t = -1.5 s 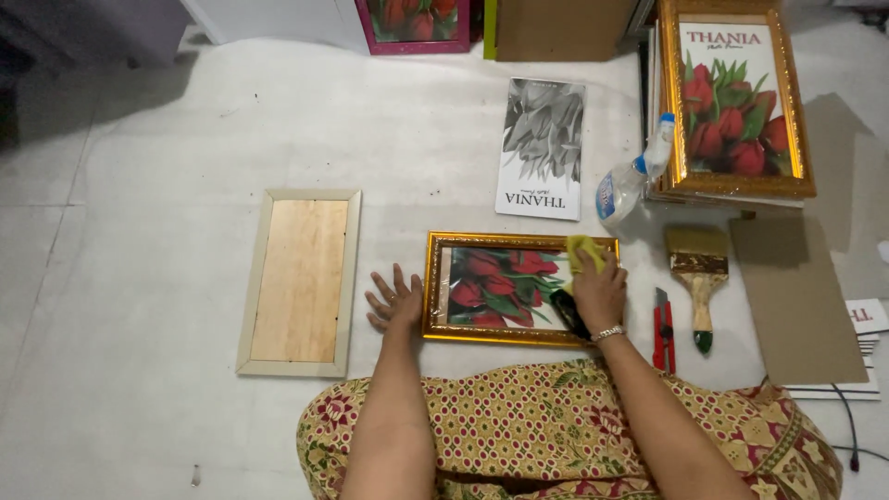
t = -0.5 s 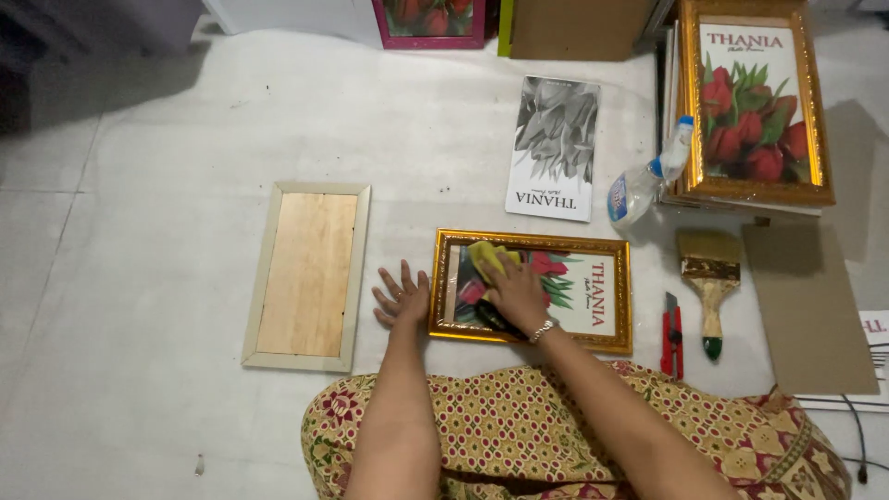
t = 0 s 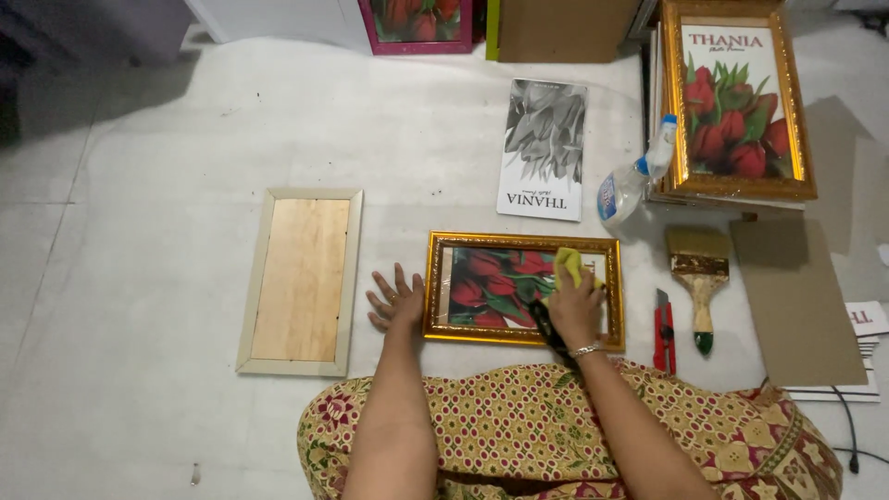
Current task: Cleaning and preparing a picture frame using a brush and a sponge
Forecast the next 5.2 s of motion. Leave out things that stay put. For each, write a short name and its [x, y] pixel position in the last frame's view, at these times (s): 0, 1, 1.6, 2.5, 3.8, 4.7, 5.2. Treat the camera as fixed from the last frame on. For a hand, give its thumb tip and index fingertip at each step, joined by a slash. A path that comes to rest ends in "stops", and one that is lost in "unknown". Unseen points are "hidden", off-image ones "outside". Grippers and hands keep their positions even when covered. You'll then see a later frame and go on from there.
yellow and black wiping cloth: [565, 278] [591, 334] [448, 310] [570, 305] [531, 254] [585, 283] [456, 299]
right hand: [555, 295]/[560, 267] [596, 344]/[582, 330] [449, 313]/[438, 297] [580, 315]/[568, 297] [521, 261]/[532, 234] [581, 302]/[585, 273] [458, 313]/[443, 284]

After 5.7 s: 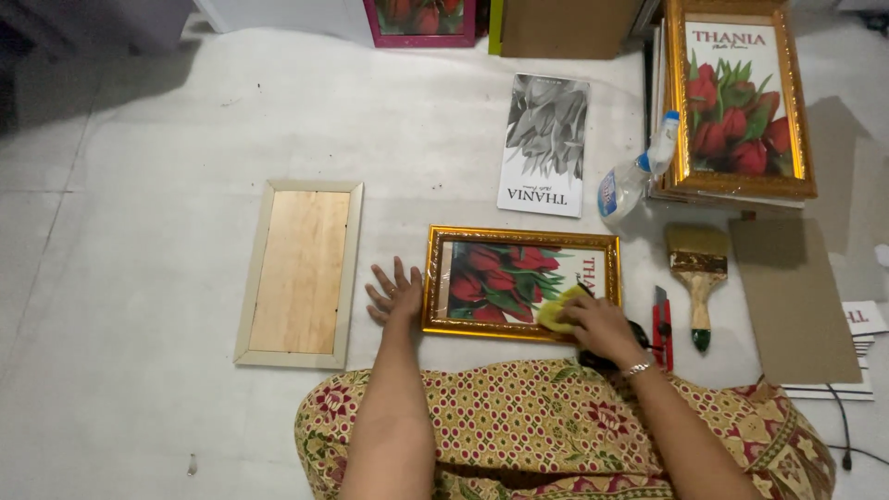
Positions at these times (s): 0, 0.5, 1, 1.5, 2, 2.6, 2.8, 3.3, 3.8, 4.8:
yellow and black wiping cloth: [572, 317] [470, 311] [472, 241] [498, 288] [534, 301] [569, 257] [573, 309] [583, 244] [579, 309] [580, 267]
right hand: [576, 330]/[562, 317] [473, 327]/[461, 316] [472, 253]/[457, 232] [507, 303]/[486, 291] [544, 317]/[528, 305] [568, 273]/[560, 246] [580, 322]/[566, 303] [582, 254]/[583, 225] [589, 318]/[581, 298] [579, 278]/[582, 251]

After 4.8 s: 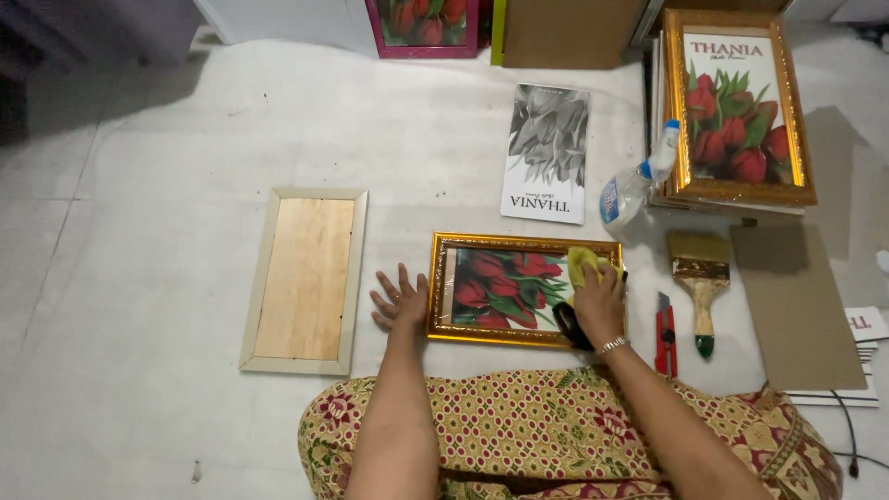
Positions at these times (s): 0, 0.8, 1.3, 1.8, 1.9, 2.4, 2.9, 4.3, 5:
yellow and black wiping cloth: [582, 278] [494, 270] [528, 270] [494, 302] [525, 303] [620, 265] [674, 317] [712, 292] [712, 292]
left hand: [420, 275]/[399, 268] [416, 276]/[399, 270] [418, 275]/[400, 268] [416, 275]/[398, 268] [415, 273]/[398, 267] [416, 274]/[397, 268] [415, 276]/[395, 269] [441, 305]/[427, 298] [445, 291]/[446, 286]
right hand: [581, 289]/[585, 262] [499, 291]/[490, 263] [516, 291]/[520, 262] [491, 321]/[479, 293] [523, 320]/[511, 292] [603, 273]/[606, 248] [653, 307]/[649, 295] [611, 321]/[626, 303] [620, 310]/[635, 305]

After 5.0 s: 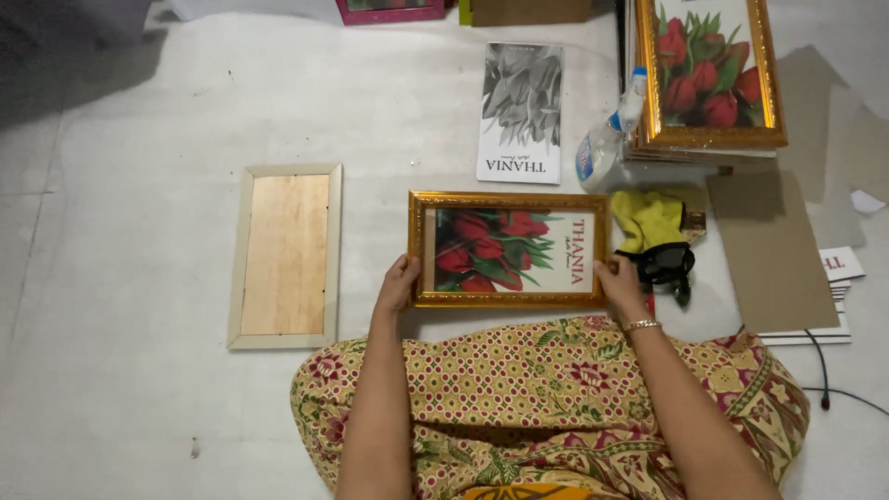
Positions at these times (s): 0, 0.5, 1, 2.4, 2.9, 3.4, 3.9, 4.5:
gold picture frame with tulip print and grey back: [510, 250] [527, 236] [523, 210] [503, 241] [503, 242] stops
wide wooden paintbrush with green tip: [692, 225] [692, 225] [692, 225] [692, 225] [692, 225] [678, 221] [712, 208] [640, 212]
left hand: [421, 256]/[422, 252] [416, 251]/[420, 236] [419, 206]/[420, 202] [406, 249]/[405, 254] [426, 261]/[400, 253] [420, 253]/[396, 236] [424, 257]/[402, 236] [423, 233]/[368, 225]
right hand: [593, 263]/[608, 258] [619, 258]/[623, 245] [601, 227]/[604, 210] [592, 250]/[597, 241] [621, 235]/[627, 226] [655, 269]/[677, 259] [738, 203]/[773, 188] [631, 238]/[637, 210]

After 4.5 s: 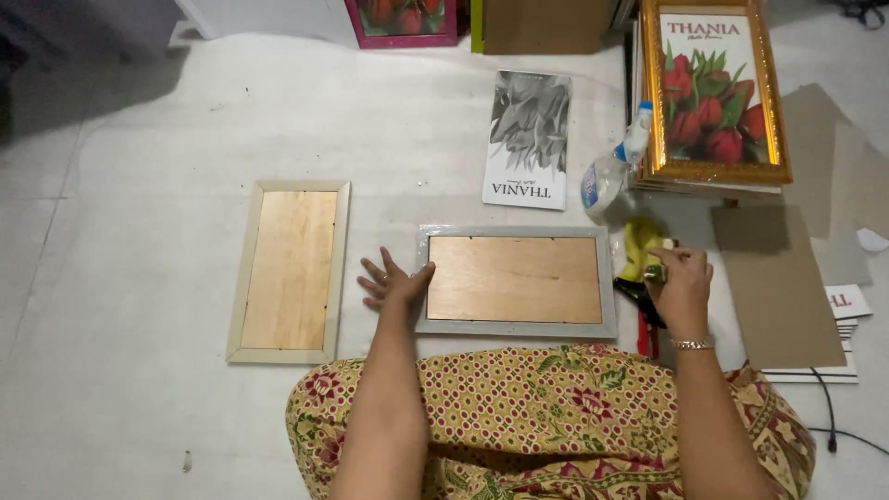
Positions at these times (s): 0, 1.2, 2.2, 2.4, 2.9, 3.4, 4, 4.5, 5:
wide wooden paintbrush with green tip: [661, 260] [627, 269] [628, 312] [559, 314] [440, 295] [462, 296] [461, 222] [472, 232] [622, 249]
left hand: [434, 262]/[380, 251] [436, 266]/[381, 254] [437, 269]/[381, 254] [433, 262]/[381, 253] [389, 253]/[381, 250] [400, 249]/[383, 251] stops
right hand: [646, 277]/[652, 249] [597, 272]/[614, 268] [627, 326]/[622, 308] [553, 324]/[555, 318] [432, 309]/[436, 303] [455, 298]/[457, 294] [452, 221]/[461, 216] [479, 240]/[476, 229] [610, 251]/[624, 250]

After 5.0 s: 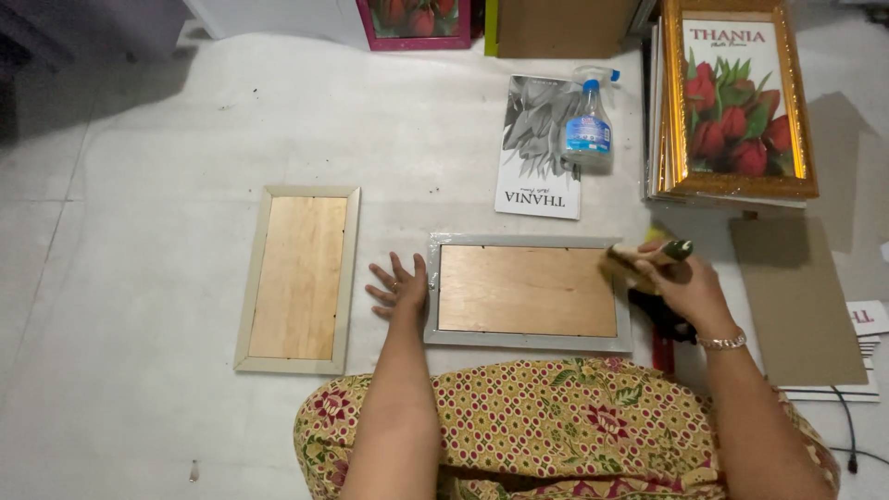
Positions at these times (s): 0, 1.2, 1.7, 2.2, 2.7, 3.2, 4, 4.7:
wide wooden paintbrush with green tip: [643, 261] [589, 234] [560, 246] [505, 303] [500, 273] [513, 228] [472, 262] [463, 230]
right hand: [630, 263]/[644, 261] [574, 237]/[584, 235] [549, 246]/[557, 241] [498, 306]/[498, 295] [496, 272]/[496, 264] [499, 230]/[508, 226] [464, 259]/[472, 258] [453, 228]/[464, 220]

